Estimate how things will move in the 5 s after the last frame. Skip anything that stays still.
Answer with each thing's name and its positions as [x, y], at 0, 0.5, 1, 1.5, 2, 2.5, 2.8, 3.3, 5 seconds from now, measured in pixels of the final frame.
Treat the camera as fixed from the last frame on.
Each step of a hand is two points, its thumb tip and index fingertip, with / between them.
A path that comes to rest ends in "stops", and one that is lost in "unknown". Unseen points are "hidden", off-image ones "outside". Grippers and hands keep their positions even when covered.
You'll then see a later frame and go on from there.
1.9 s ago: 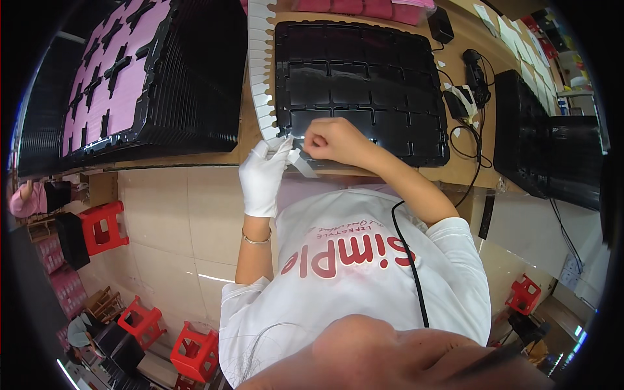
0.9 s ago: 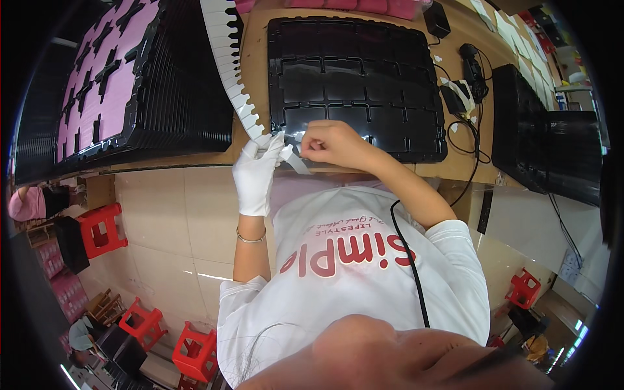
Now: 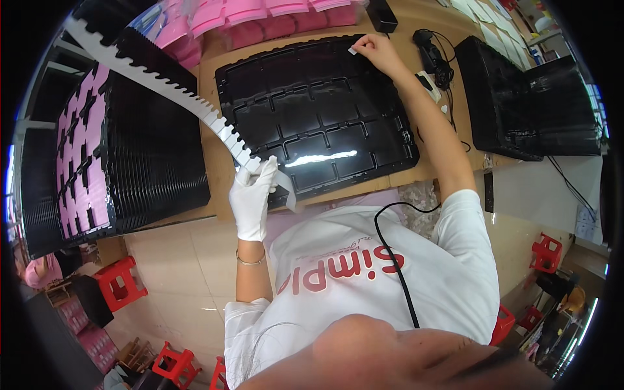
long white strip of adhesive tabs: [185, 99] [208, 88] [207, 100] [267, 89] [300, 86] [294, 91] [273, 87] [227, 84] [227, 84]
small white adhesive tab: [352, 51] [353, 53] [365, 124] hidden hidden hidden hidden hidden hidden
small white adhesive tab: hidden hidden hidden [328, 163] [386, 148] [384, 146] [434, 187] hidden hidden
left hand: [272, 162]/[265, 159] [280, 170]/[272, 166] [291, 165]/[287, 164] [314, 148]/[317, 150] [329, 155]/[329, 152] [330, 161]/[328, 155] [321, 165]/[315, 158] [230, 160]/[219, 177] [243, 138]/[242, 161]
right hand: [353, 51]/[358, 50] [353, 48]/[360, 47] [361, 112]/[353, 109] [335, 164]/[338, 158] [388, 146]/[393, 143] [387, 146]/[391, 143] [439, 187]/[442, 184] [483, 152]/[486, 155] [384, 104]/[392, 89]

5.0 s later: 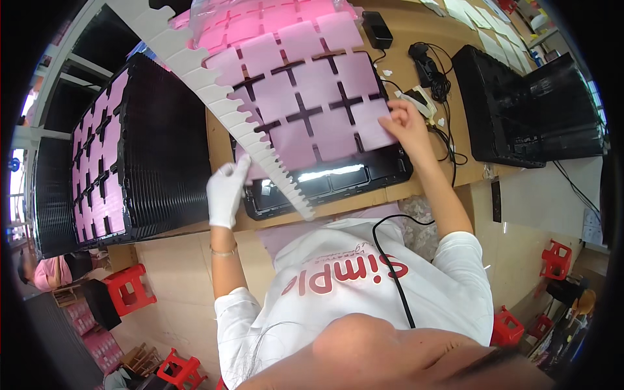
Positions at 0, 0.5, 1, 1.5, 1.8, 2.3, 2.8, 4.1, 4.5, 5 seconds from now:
long white strip of adhesive tabs: [216, 100] [216, 100] [216, 100] [216, 100] [216, 100] [216, 100] [216, 100] [216, 100] [205, 154] [197, 138]
black plastic tray: [317, 136] [317, 136] [317, 136] [317, 136] [317, 136] [316, 130] [135, 131] [97, 164] stops
pink foam sheet with cross cutouts: [300, 99] [309, 122] [313, 126] [313, 126] [313, 126] [315, 125] [132, 125] [95, 163] stops
small white adhesive tab: hidden hidden hidden hidden hidden hidden hidden hidden [298, 203] [258, 138]
left hand: [247, 156]/[247, 177] [257, 183]/[251, 208] [241, 150]/[219, 140] [261, 142]/[257, 128] [272, 203]/[266, 187] [256, 188]/[236, 182] [81, 239]/[59, 209] [272, 206]/[248, 185] [262, 176]/[263, 178] [243, 170]/[246, 175]
right hand: [379, 121]/[388, 105] [385, 142]/[393, 130] [390, 108]/[401, 89] [366, 114]/[364, 94] [392, 178]/[385, 159] [399, 155]/[400, 129] [438, 166]/[433, 131] [338, 171]/[331, 164] [305, 206]/[304, 199] [265, 141]/[265, 136]

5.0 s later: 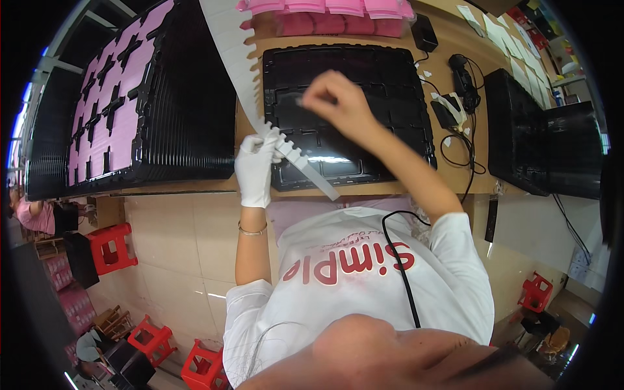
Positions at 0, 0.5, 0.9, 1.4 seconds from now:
long white strip of adhesive tabs: [242, 83] [252, 77] [248, 75] [230, 88]
small white adhesive tab: [299, 101] [287, 71] [286, 71] [321, 122]
right hand: [306, 107]/[307, 102] [289, 68]/[292, 65] [288, 69]/[292, 65] [317, 113]/[306, 115]

